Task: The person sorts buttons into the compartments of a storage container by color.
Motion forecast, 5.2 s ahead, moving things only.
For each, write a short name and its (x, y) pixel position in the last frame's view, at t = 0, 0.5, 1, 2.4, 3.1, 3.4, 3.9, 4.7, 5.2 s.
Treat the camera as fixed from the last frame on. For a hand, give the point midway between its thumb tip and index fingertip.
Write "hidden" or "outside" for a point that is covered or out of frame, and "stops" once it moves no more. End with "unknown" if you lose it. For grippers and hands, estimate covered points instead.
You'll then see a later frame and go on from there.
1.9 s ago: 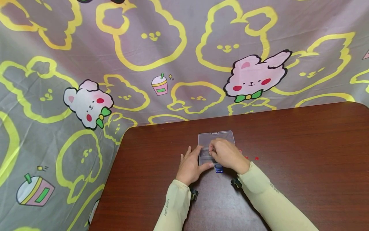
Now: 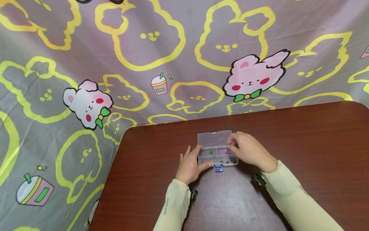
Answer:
right hand: (228, 147) (234, 148) (240, 151) (243, 156) stops

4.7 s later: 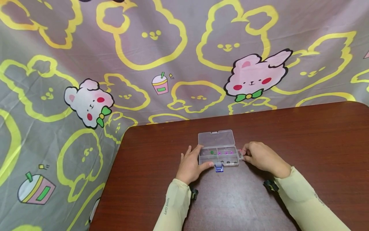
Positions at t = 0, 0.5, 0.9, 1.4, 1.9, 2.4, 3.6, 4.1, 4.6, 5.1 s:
green button: (243, 157) (244, 157) (244, 157) (245, 157) (247, 154) (246, 152) (233, 150) (226, 151) (220, 152) (214, 152)
right hand: (244, 158) (244, 158) (245, 158) (246, 158) (247, 156) (247, 152) (234, 151) (227, 151) (221, 152) (215, 153)

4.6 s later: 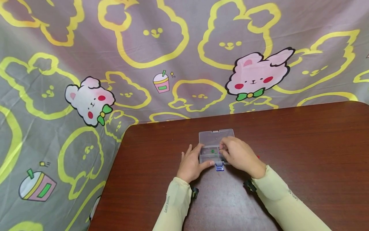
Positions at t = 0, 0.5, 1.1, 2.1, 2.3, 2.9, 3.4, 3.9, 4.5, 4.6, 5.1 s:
green button: (221, 151) (215, 151) (211, 151) hidden hidden hidden hidden hidden hidden hidden hidden
right hand: (222, 151) (216, 152) (212, 151) (210, 151) (210, 151) (212, 150) (220, 149) (234, 148) (243, 149) (244, 150) (247, 152)

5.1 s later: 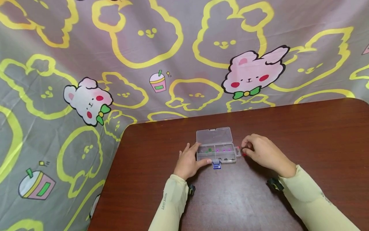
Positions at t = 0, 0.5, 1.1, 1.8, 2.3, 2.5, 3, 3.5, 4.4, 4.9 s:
right hand: (244, 150) (244, 154) (245, 155) (244, 155) (246, 155) (246, 154) (249, 149) (245, 147) (227, 151) (221, 151)

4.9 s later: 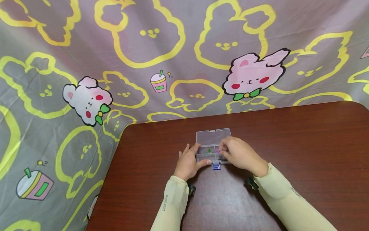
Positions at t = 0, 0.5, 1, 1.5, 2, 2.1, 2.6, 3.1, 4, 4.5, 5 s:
right hand: (221, 152) (216, 154) (214, 156) (213, 156) (214, 157) (214, 157) (213, 157) (216, 155) (228, 153) (236, 153) (243, 154)

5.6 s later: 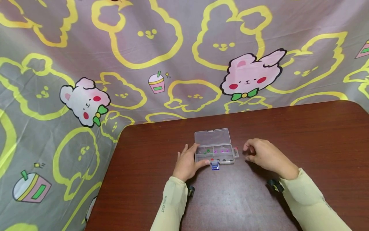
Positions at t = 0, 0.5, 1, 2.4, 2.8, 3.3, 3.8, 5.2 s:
right hand: (246, 155) (251, 157) (252, 156) (253, 158) (253, 158) (253, 158) (253, 159) (252, 154)

